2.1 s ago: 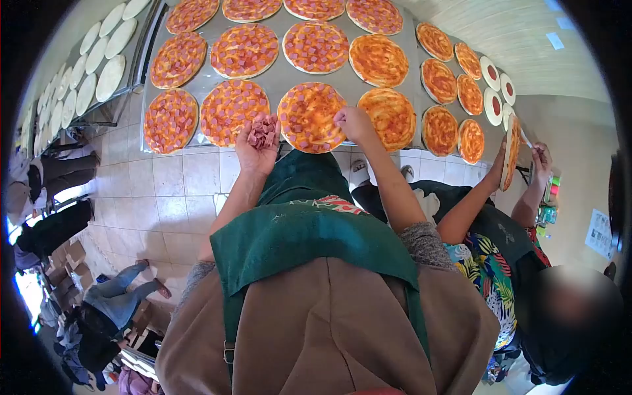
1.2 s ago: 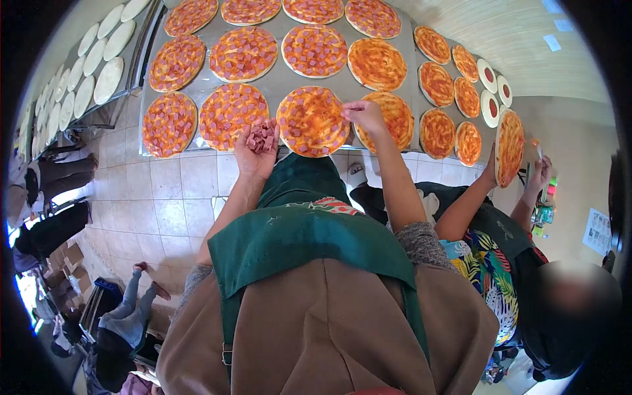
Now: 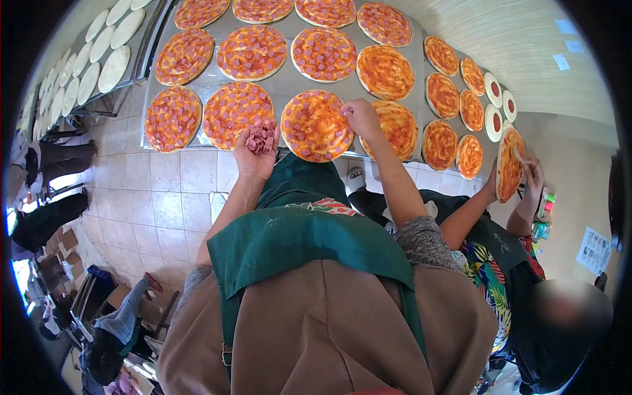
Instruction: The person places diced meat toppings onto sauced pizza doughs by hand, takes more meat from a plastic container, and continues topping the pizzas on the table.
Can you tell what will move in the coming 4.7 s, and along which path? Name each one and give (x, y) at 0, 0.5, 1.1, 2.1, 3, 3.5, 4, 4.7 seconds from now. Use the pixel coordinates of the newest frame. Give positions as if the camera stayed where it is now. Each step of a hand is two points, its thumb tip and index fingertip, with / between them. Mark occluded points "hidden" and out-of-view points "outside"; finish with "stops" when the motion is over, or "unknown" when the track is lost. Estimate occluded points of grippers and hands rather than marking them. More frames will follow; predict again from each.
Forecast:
handful of diced pink meat: (261, 138) (261, 137) (261, 137) (259, 138) (267, 135) (276, 119) (280, 116) (261, 129)
left hand: (247, 129)/(260, 121) (248, 127)/(261, 118) (247, 127)/(259, 120) (246, 129)/(261, 118) (253, 124)/(266, 119) (265, 110)/(277, 104) (268, 108)/(279, 102) (248, 120)/(260, 112)
right hand: (347, 114)/(345, 113) (344, 120)/(346, 121) (345, 113)/(340, 112) (330, 101)/(329, 101) (286, 116)/(290, 108) (292, 120)/(293, 117) (318, 113)/(316, 113) (322, 138)/(327, 136)

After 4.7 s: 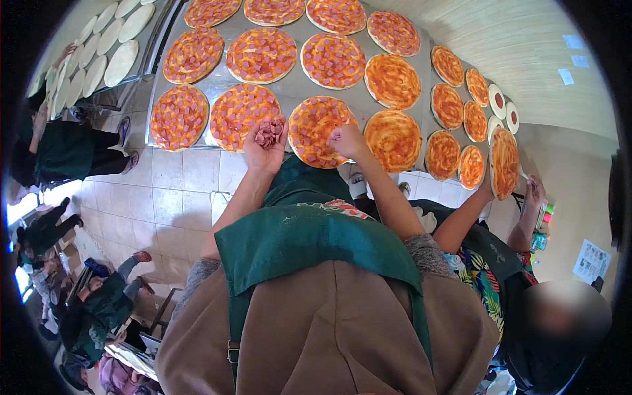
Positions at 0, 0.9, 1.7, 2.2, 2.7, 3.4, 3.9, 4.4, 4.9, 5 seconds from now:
handful of diced pink meat: (269, 133) (271, 135) (272, 135) (267, 137) (268, 137) (267, 138) (270, 137) (285, 137) (291, 139) (292, 138)
left hand: (256, 124)/(268, 116) (258, 127)/(271, 119) (258, 126)/(271, 118) (254, 129)/(267, 121) (255, 129)/(268, 122) (255, 128)/(268, 122) (258, 128)/(271, 121) (273, 124)/(285, 121) (279, 124)/(292, 123) (281, 124)/(295, 120)
right hand: (328, 144)/(333, 143) (320, 136)/(322, 134) (321, 124)/(324, 125) (324, 110)/(324, 107) (325, 118)/(327, 117) (334, 117)/(335, 114) (343, 120)/(344, 117) (334, 124)/(339, 117) (307, 130)/(308, 125) (310, 128)/(310, 125)

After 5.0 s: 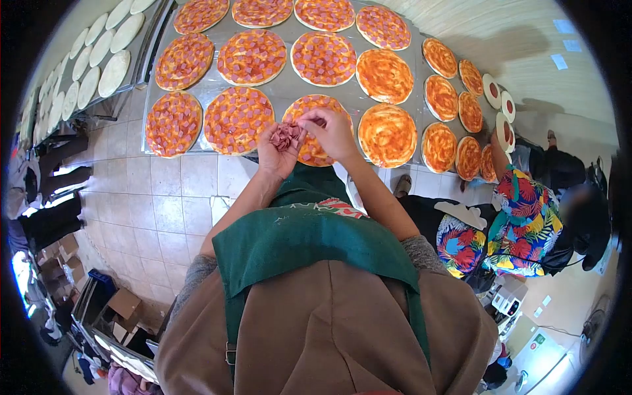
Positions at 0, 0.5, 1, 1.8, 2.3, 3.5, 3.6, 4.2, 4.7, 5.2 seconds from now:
handful of diced pink meat: (285, 137) (280, 134) (282, 138) (290, 138) (287, 135) (269, 139) (268, 140) (268, 144) (288, 127) (314, 121)
left hand: (273, 123)/(287, 119) (269, 122)/(281, 119) (272, 126)/(286, 123) (280, 124)/(292, 121) (277, 123)/(290, 121) (259, 128)/(273, 125) (259, 129)/(273, 125) (257, 131)/(271, 129) (274, 116)/(291, 110) (304, 108)/(319, 105)
right hand: (302, 126)/(302, 122) (338, 135)/(338, 134) (337, 130)/(339, 128) (305, 130)/(306, 123) (328, 111)/(325, 106) (322, 132)/(324, 129) (319, 133)/(323, 131) (326, 122)/(329, 122) (297, 140)/(304, 132) (339, 124)/(340, 125)

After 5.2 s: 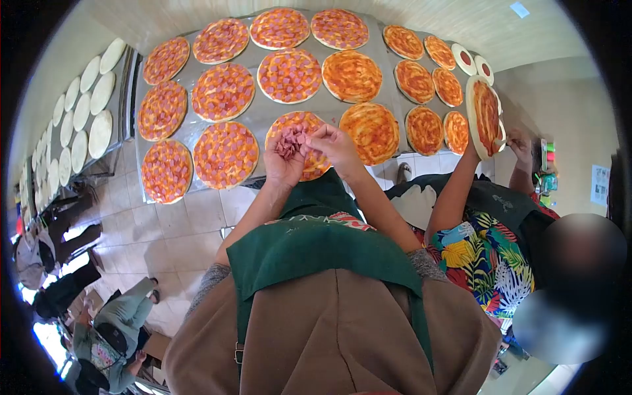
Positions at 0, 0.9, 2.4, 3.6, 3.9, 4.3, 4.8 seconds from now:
handful of diced pink meat: (289, 142) (315, 116) (298, 119) (294, 124) (292, 124) stops
left hand: (277, 133)/(290, 126) (306, 107)/(316, 105) (288, 110)/(296, 106) (284, 117)/(292, 112) (282, 118)/(290, 111) (278, 120)/(287, 114) (278, 121)/(286, 115)
right hand: (312, 140)/(313, 140) (347, 60)/(347, 62) (335, 55)/(335, 58) (344, 57)/(346, 56) (339, 63)/(339, 62) (330, 68)/(330, 66) (329, 65)/(334, 65)

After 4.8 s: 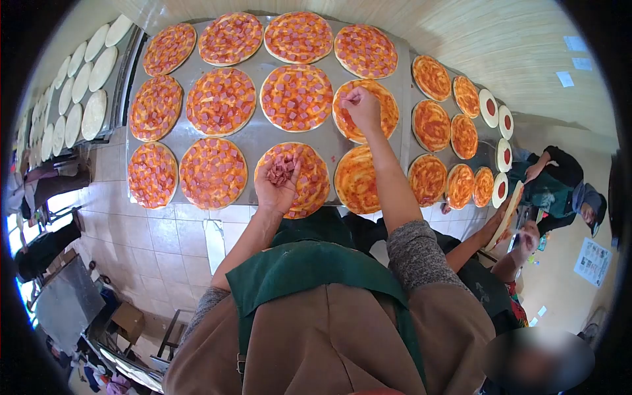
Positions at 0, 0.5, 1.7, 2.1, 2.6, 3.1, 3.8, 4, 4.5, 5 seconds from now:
handful of diced pink meat: (280, 170) (284, 170) (281, 174) (279, 174) (289, 169) (299, 166) (305, 167) stops
left hand: (271, 160)/(280, 155) (272, 160)/(283, 155) (270, 165)/(283, 159) (268, 165)/(279, 159) (280, 156)/(294, 152) (291, 153)/(303, 150) (297, 154)/(310, 154) (293, 156)/(306, 153) (291, 158)/(304, 155) (297, 160)/(308, 157)
right hand: (343, 99)/(348, 99) (351, 112)/(343, 108) (347, 112)/(348, 115) (350, 120)/(352, 120) (345, 125)/(347, 123) (315, 169)/(318, 160) (360, 145)/(358, 140) (362, 139)/(362, 135) (360, 136)/(364, 138) (365, 138)/(368, 136)

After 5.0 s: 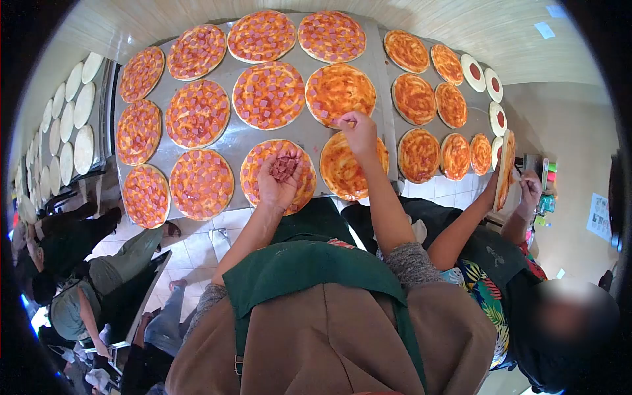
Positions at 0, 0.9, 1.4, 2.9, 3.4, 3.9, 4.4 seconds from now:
handful of diced pink meat: (283, 167) (288, 168) (287, 168) (290, 168) (290, 164) (296, 165) (302, 167)
left hand: (274, 156)/(285, 152) (278, 155)/(290, 153) (276, 156)/(290, 153) (279, 155)/(293, 152) (278, 152)/(291, 149) (286, 153)/(299, 151) (294, 153)/(307, 154)
right hand: (342, 122)/(345, 119) (363, 121)/(364, 117) (362, 119)/(361, 116) (338, 128)/(337, 125) (308, 149)/(310, 145) (314, 153)/(311, 148) (357, 122)/(360, 120)

